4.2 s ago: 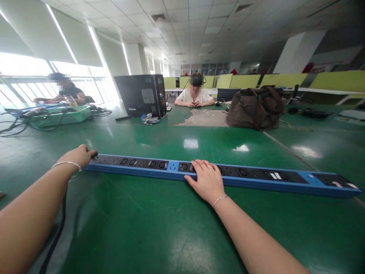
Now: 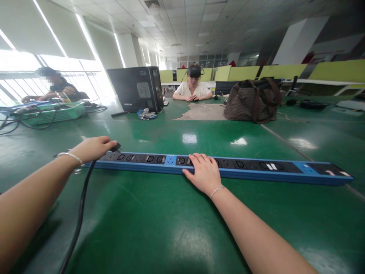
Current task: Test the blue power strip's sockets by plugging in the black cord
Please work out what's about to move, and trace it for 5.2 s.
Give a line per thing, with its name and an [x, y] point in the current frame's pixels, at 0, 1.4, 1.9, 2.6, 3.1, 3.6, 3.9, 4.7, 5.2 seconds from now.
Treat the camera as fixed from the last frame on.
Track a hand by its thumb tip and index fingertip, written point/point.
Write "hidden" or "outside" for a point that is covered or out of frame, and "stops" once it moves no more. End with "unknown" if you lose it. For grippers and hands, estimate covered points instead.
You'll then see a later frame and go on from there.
black power cord with plug: hidden [114, 207] [117, 209] [117, 205] [118, 204] [118, 203] [118, 204] [136, 196] [150, 199]

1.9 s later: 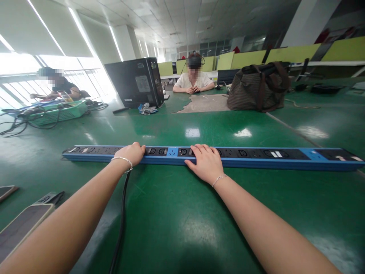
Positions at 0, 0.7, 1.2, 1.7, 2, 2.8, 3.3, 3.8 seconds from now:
black power cord with plug: [124, 200] [123, 196] [124, 195] [124, 195] [124, 195] [141, 187] [154, 189] [157, 190]
left hand: [144, 146]/[138, 152] [146, 150]/[139, 151] [145, 148]/[138, 153] [145, 149]/[138, 153] [144, 148]/[138, 153] [160, 141]/[154, 152] [174, 145]/[168, 153] [173, 147]/[168, 154]

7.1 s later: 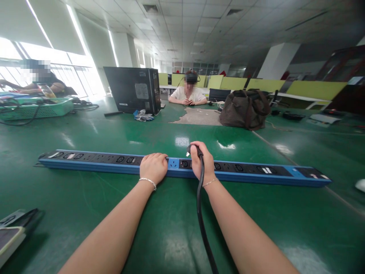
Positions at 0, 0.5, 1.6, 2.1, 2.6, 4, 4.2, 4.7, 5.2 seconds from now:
black power cord with plug: [199, 196] [219, 203] [221, 203] [214, 204] [217, 205] [211, 206] stops
left hand: [164, 159]/[167, 158] [164, 159]/[167, 158] [164, 159]/[167, 159] [164, 159]/[167, 159] [165, 158]/[167, 159] [183, 166]/[179, 157] [188, 172]/[182, 158] stops
right hand: [193, 145]/[190, 144] [208, 158]/[205, 158] [209, 158]/[206, 157] [204, 160]/[204, 157] [208, 160]/[206, 157] [204, 165]/[202, 160] stops

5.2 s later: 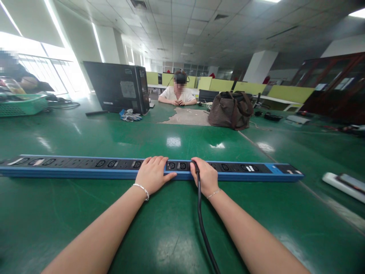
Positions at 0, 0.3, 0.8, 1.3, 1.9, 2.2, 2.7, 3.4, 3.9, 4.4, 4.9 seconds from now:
black power cord with plug: [199, 207] [197, 206] [237, 200] [273, 210] [260, 212] [257, 213] [248, 213] [251, 216] [251, 212] stops
right hand: [192, 164]/[191, 160] [191, 165]/[190, 161] [225, 148]/[220, 146] [249, 158]/[244, 157] [236, 162]/[233, 160] stops

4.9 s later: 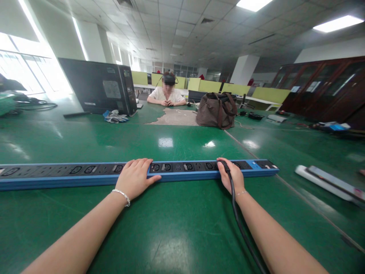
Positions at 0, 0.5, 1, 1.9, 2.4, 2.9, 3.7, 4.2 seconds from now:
black power cord with plug: [234, 207] [254, 203] [279, 209] [274, 210] [274, 211] [270, 210] stops
right hand: [219, 163]/[217, 160] [239, 156]/[235, 153] [258, 160]/[252, 158] [250, 159]/[246, 157] [249, 160]/[245, 158] [246, 161]/[242, 159] stops

